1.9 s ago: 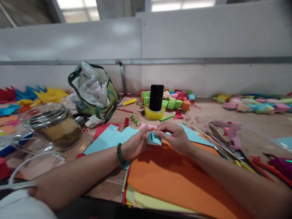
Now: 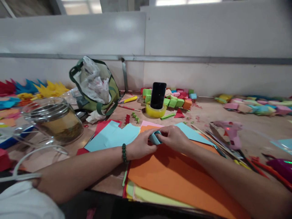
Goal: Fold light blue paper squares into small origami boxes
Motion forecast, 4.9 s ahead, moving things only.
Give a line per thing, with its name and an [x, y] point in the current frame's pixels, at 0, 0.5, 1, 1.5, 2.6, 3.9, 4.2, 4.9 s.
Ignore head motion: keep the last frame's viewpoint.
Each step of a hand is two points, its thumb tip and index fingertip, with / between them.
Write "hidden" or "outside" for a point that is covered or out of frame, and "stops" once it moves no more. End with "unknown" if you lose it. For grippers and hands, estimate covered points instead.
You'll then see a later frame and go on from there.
small light blue origami box: [156, 138] [153, 130] [155, 132] [169, 151] [201, 145] stops
light blue paper square: [192, 133] [192, 133] [192, 133] [192, 133] [187, 126] [210, 180] [239, 216] [215, 193]
left hand: [156, 146]/[164, 131] [157, 140]/[156, 126] [159, 145]/[159, 121] [159, 161]/[170, 139] [163, 124]/[161, 128] [183, 189]/[198, 176] outside [191, 217]/[199, 201]
right hand: [158, 134]/[162, 139] [156, 137]/[156, 139] [157, 138]/[158, 140] [173, 154]/[174, 160] [207, 194]/[200, 186] [223, 195]/[234, 176] [227, 204]/[230, 191] [235, 213]/[222, 216]

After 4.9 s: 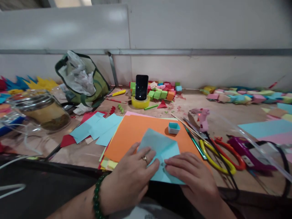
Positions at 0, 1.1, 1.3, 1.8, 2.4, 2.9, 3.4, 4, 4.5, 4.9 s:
light blue paper square: [161, 155] [153, 155] [153, 155] [152, 151] [151, 150] [153, 148] [152, 148] [154, 151] [162, 156] [163, 154]
left hand: [149, 177]/[158, 167] [142, 155]/[136, 160] [143, 150]/[139, 154] [143, 145]/[139, 146] [142, 156]/[137, 152] [142, 152]/[134, 158] [144, 152]/[135, 139] [141, 153]/[143, 146] [142, 166]/[138, 163] [143, 154]/[130, 163]
right hand: [177, 170]/[166, 172] [171, 166]/[172, 173] [169, 159]/[174, 166] [166, 154]/[171, 153] [164, 155]/[170, 150] [168, 158]/[172, 162] [171, 151]/[175, 160] [173, 152]/[174, 154] [170, 159]/[173, 165] [177, 150]/[175, 153]

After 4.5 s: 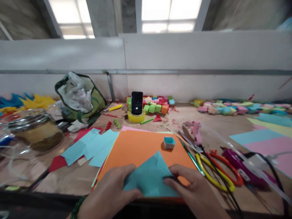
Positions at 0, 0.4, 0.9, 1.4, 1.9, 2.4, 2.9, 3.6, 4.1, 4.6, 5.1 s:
light blue paper square: [153, 178] [154, 174] [147, 189] [146, 191] [146, 168] [150, 148] [150, 149] [147, 145] [150, 149] [146, 148] [155, 159]
left hand: [138, 187]/[134, 184] [139, 173]/[125, 184] [147, 169]/[147, 176] [147, 168]/[143, 179] [148, 147]/[139, 155] [148, 134]/[144, 140] [146, 134]/[145, 138] [142, 131]/[141, 136] [144, 134]/[143, 141] [143, 130]/[139, 138] [148, 141]/[147, 150]
right hand: [167, 177]/[170, 184] [173, 167]/[171, 170] [162, 178]/[163, 183] [162, 182]/[165, 191] [161, 162]/[167, 170] [175, 150]/[180, 160] [171, 152]/[173, 150] [180, 149]/[179, 144] [176, 153]/[179, 150] [196, 149]/[198, 143] unknown

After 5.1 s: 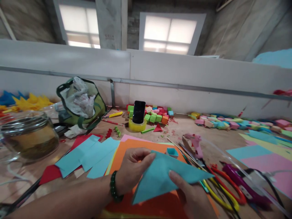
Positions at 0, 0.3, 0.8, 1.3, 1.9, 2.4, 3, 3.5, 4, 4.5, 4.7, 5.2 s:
light blue paper square: [163, 173] [157, 164] [160, 183] [165, 189] [177, 181] [180, 175] [171, 174] [160, 183] [155, 181] [148, 171] [150, 172] [154, 181]
left hand: [156, 154]/[153, 163] [152, 145]/[148, 152] [156, 156]/[151, 163] [160, 182]/[153, 182] [153, 170]/[148, 170] [152, 159]/[148, 159] [140, 148]/[140, 151] outside/[156, 178] outside/[142, 181] outside/[142, 181] outside/[142, 181] outside/[142, 182]

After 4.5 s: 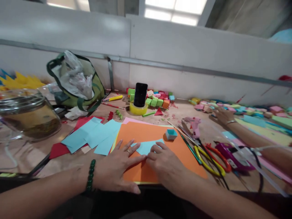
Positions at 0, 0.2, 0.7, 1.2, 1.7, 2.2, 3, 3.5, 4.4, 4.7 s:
light blue paper square: [151, 148] [153, 148] [158, 155] [154, 147] [153, 149] [153, 147] [154, 149] [154, 150] [152, 151] [156, 154]
left hand: [138, 195]/[146, 156] [136, 193]/[146, 156] [139, 189]/[146, 156] [142, 192]/[141, 155] [134, 190]/[134, 155] [145, 195]/[138, 154] [153, 192]/[142, 153] [135, 169]/[128, 154] [136, 160]/[137, 147] [135, 163]/[141, 158]
right hand: [149, 165]/[151, 165] [154, 168]/[155, 170] [190, 174]/[176, 171] [163, 168]/[153, 164] [191, 175]/[178, 170] [165, 167]/[154, 162] [176, 169]/[163, 162] [193, 175]/[178, 170] [164, 156]/[166, 145] [171, 154]/[171, 150]

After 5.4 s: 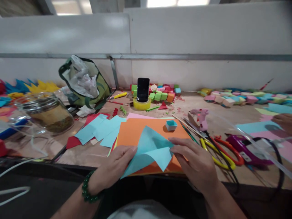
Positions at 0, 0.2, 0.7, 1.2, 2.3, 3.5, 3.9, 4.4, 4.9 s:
light blue paper square: [151, 150] [151, 154] [149, 152] [157, 151] [159, 146] [161, 150] [153, 153] [153, 153] [154, 146]
left hand: [139, 147]/[139, 161] [141, 151]/[141, 139] [132, 148]/[138, 142] [134, 151]/[140, 152] [144, 166]/[147, 155] [145, 163]/[150, 140] [134, 149]/[134, 128] [133, 177]/[144, 158] [138, 145]/[130, 151]
right hand: [176, 150]/[170, 152] [175, 152]/[171, 156] [174, 161]/[165, 163] [183, 161]/[172, 156] [185, 162]/[173, 162] [177, 153]/[167, 149] [178, 158]/[173, 161] [176, 167]/[167, 164] [169, 148]/[172, 146]

